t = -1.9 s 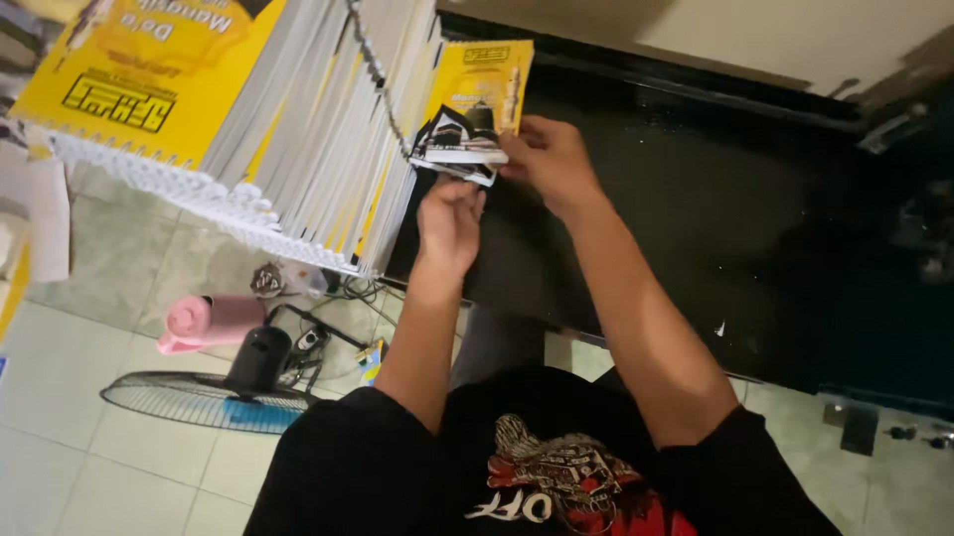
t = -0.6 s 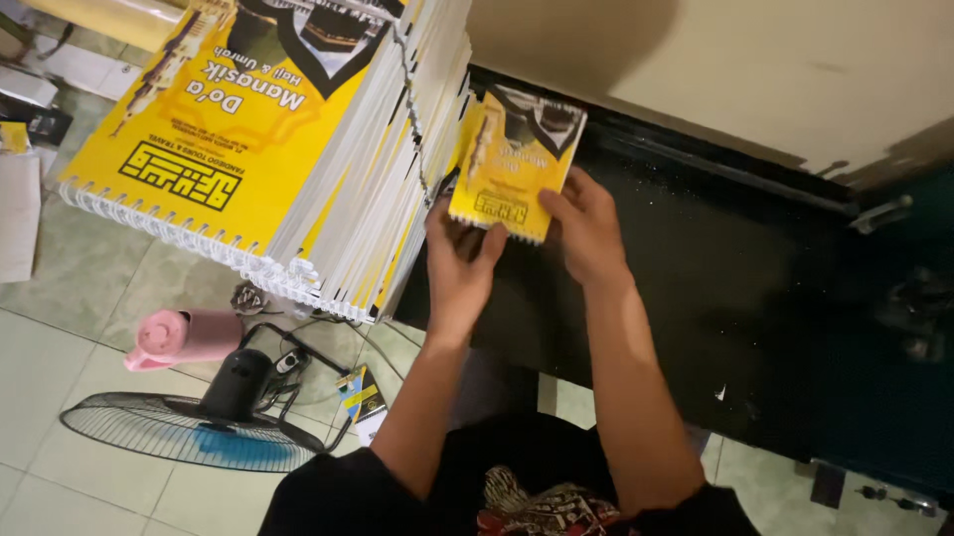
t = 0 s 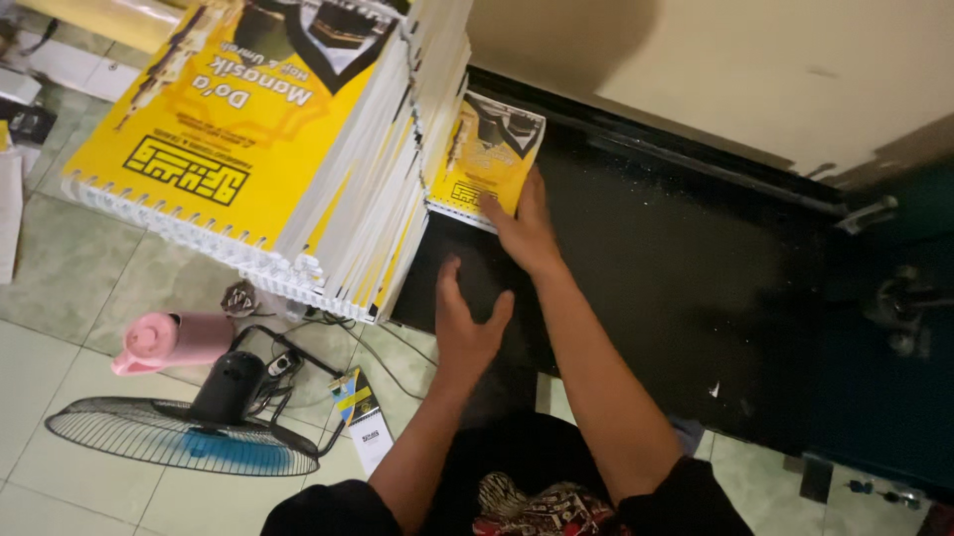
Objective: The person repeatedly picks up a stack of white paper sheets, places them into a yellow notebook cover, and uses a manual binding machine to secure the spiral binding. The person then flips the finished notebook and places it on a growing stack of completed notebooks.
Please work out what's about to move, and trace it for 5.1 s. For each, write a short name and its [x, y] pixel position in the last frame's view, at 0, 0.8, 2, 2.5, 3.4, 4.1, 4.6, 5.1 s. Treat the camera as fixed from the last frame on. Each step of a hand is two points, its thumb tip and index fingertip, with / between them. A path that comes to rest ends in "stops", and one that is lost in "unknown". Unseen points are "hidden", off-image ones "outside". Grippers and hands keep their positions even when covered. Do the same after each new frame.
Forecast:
yellow spiral notebook: hidden hidden hidden [663, 413] [600, 435] [617, 404] [618, 417] [616, 418]
left hand: [508, 299]/[457, 266] [631, 368]/[633, 355] [782, 451]/[795, 401] [658, 394]/[659, 377] [610, 375]/[610, 364] [591, 362]/[598, 328] [628, 366]/[612, 375] [661, 370]/[650, 379]
right hand: [481, 206]/[528, 173] outside unknown

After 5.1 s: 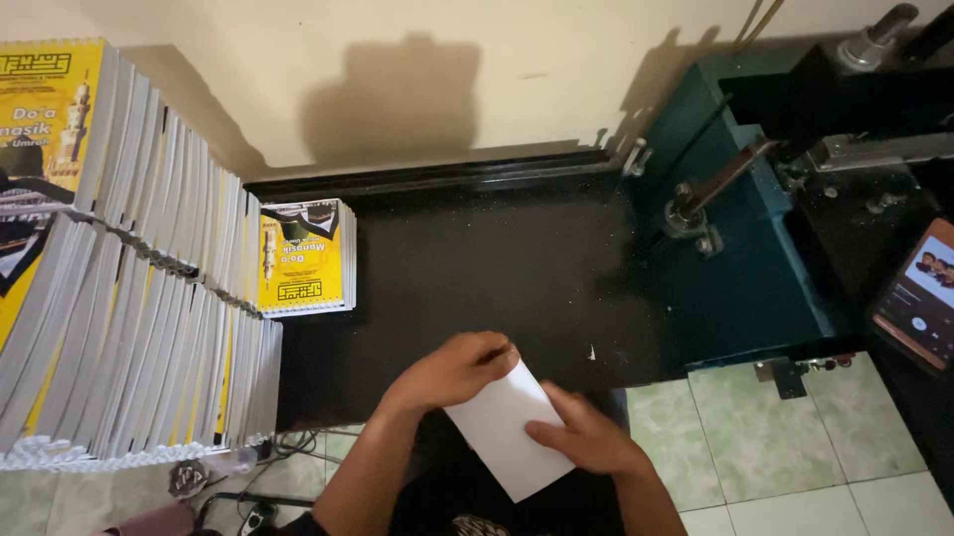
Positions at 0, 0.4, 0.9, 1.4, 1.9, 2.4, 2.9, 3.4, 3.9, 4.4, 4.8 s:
yellow spiral notebook: [508, 426] [506, 423] [509, 400] [503, 396] [470, 277] [471, 239] [475, 229] [474, 229] [475, 232] [491, 270] [539, 324]
left hand: [516, 366]/[517, 377] [513, 365]/[517, 369] [510, 363]/[514, 356] [472, 367]/[460, 364] [468, 356]/[437, 304] [466, 293]/[459, 271] [466, 279]/[457, 256] [465, 283]/[436, 246] [469, 286]/[447, 241] [484, 343]/[481, 294] [511, 416]/[521, 367]
right hand: [530, 431]/[520, 412] [527, 432]/[517, 408] [533, 426]/[530, 400] [533, 410]/[530, 386] [490, 334]/[515, 282] [493, 294]/[491, 258] [490, 277]/[502, 249] [493, 284]/[521, 243] [490, 291]/[516, 241] [515, 319]/[532, 284] [528, 372]/[550, 288]

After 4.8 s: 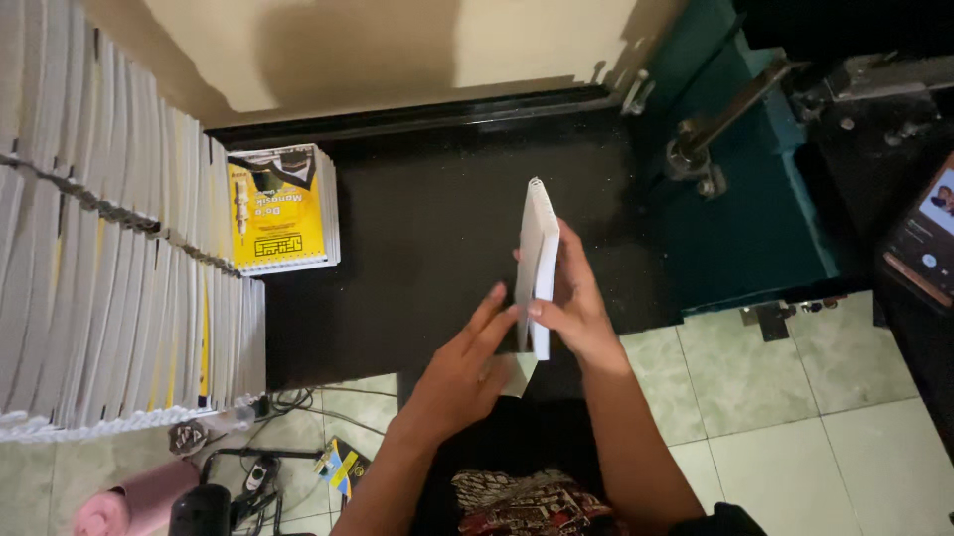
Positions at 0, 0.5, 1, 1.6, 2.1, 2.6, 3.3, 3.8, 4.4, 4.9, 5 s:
yellow spiral notebook: [537, 268] [560, 277] [551, 290] [541, 326] [525, 337] [488, 297] [488, 281] [490, 283] [456, 280] [479, 309] [475, 297]
left hand: [509, 362]/[519, 313] [501, 381]/[526, 334] [491, 382]/[496, 359] [530, 357]/[528, 289] [498, 314]/[498, 274] [479, 289]/[465, 256] [494, 285]/[475, 252] [493, 292]/[483, 270] [440, 270]/[435, 263] [464, 344]/[434, 289] [437, 322]/[387, 276]
right hand: [526, 318]/[547, 231] [543, 359]/[573, 231] [552, 357]/[552, 253] [554, 409]/[511, 365] [572, 365]/[533, 321] [506, 293]/[516, 253] [505, 283]/[511, 257] [505, 282]/[506, 263] [493, 315]/[494, 289] [528, 325]/[515, 304] [525, 324]/[515, 303]

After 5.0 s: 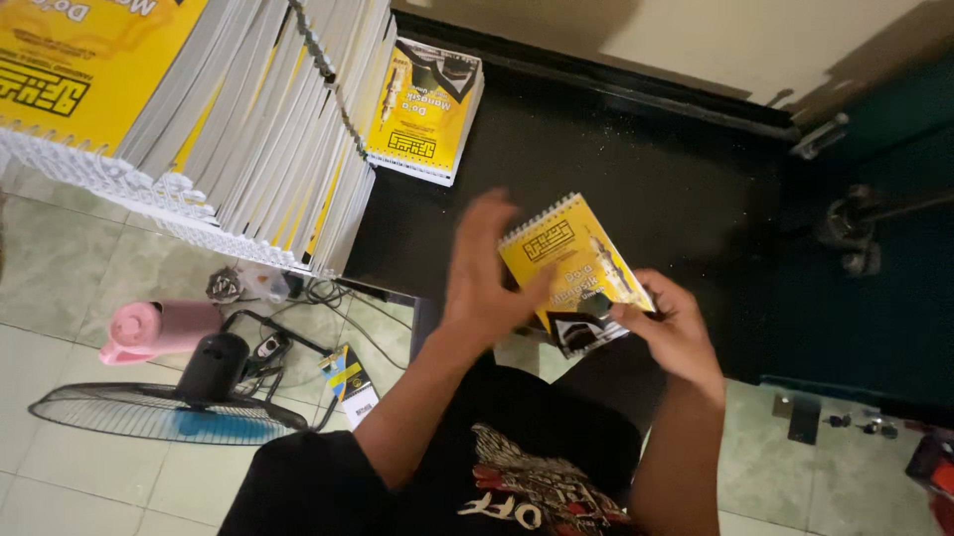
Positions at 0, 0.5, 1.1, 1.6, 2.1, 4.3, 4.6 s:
yellow spiral notebook: [577, 274] [546, 281] [492, 134] [430, 102] [419, 96] hidden [430, 98]
left hand: [557, 282]/[524, 218] [489, 299]/[496, 274] [471, 243]/[454, 215] [490, 272]/[469, 238] [500, 280]/[476, 248] [601, 317]/[599, 300] [658, 397]/[678, 376]
right hand: [616, 321]/[614, 296] [640, 276]/[625, 242] [517, 182]/[525, 153] [452, 134]/[461, 116] [436, 129]/[477, 104] unknown

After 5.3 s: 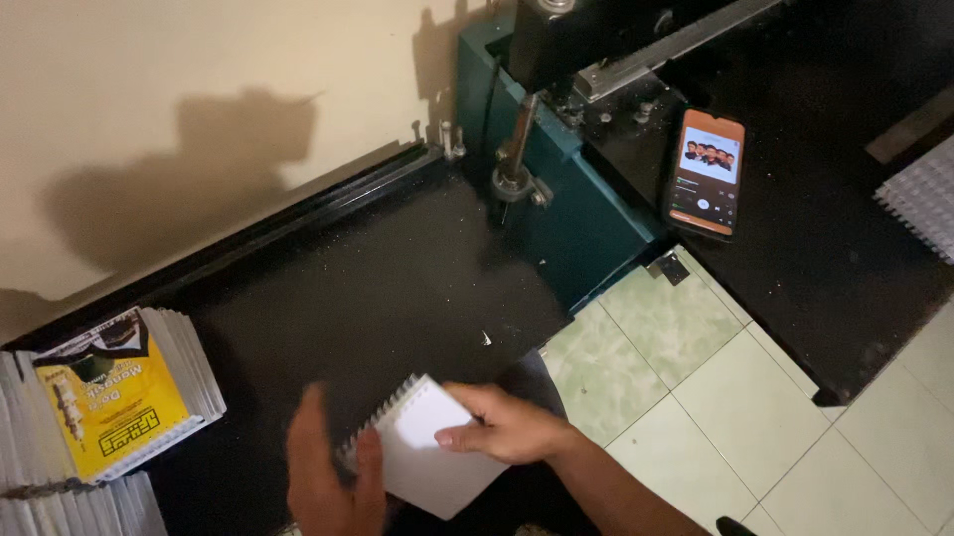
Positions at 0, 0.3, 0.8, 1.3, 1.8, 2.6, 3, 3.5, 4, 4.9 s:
yellow spiral notebook: [425, 447] [440, 465] [447, 476] [439, 496] [430, 507] [432, 480] [356, 339] [329, 290] [315, 275] [321, 300]
left hand: [371, 442]/[316, 401] [391, 437]/[389, 413] [391, 483]/[397, 460] [409, 474]/[410, 441] [404, 484]/[405, 462] [375, 477]/[374, 442] [382, 418]/[325, 378] [349, 349]/[331, 325] [333, 328]/[310, 303] [334, 343]/[288, 312]
right hand: [441, 445]/[435, 423] [430, 458]/[443, 448] [445, 470]/[447, 459] [440, 486]/[437, 476] [448, 508]/[425, 479] [473, 475]/[454, 445] [408, 388]/[415, 319] [381, 336]/[372, 311] [362, 315]/[361, 278] [367, 336]/[382, 287]

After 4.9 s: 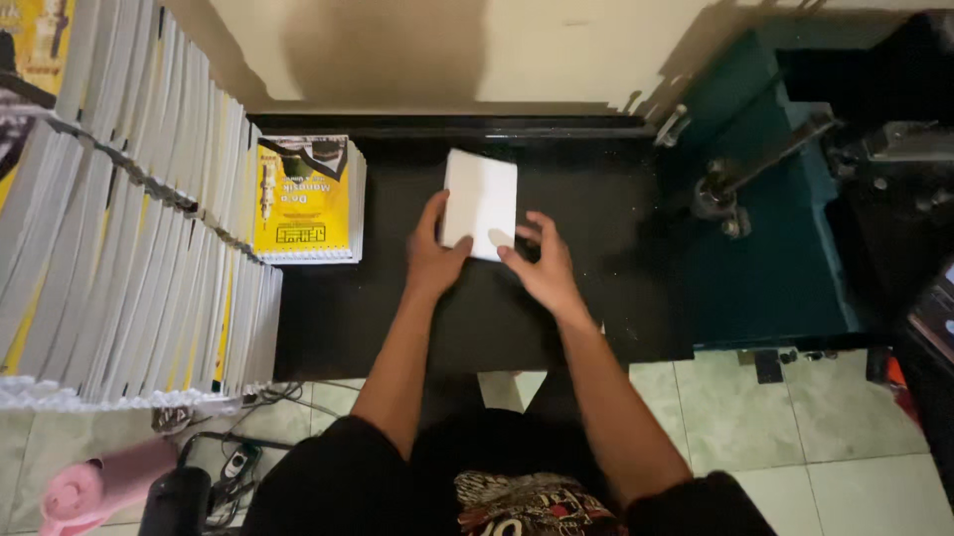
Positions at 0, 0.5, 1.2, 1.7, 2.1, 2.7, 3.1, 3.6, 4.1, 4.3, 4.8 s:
yellow spiral notebook: [480, 205] [531, 289] [549, 310] [566, 322] [545, 335] [529, 352] [522, 307] [516, 298] [515, 295] [470, 282] [451, 289]
left hand: [474, 249]/[449, 201] [526, 377]/[525, 309] [476, 369]/[509, 334] [485, 354]/[485, 342] [500, 273]/[452, 228] [522, 331]/[524, 299] [529, 313]/[516, 290] [512, 303]/[487, 270] [508, 316]/[490, 293] [460, 292]/[447, 279] [410, 312]/[411, 301]
right hand: [501, 260]/[531, 224] [526, 322]/[530, 268] [541, 372]/[542, 275] [577, 382]/[553, 285] [560, 387]/[523, 296] [555, 371]/[517, 365] [511, 336]/[530, 270] [518, 316]/[537, 283] [516, 317]/[530, 285] [509, 327]/[515, 302] [504, 282]/[499, 261]

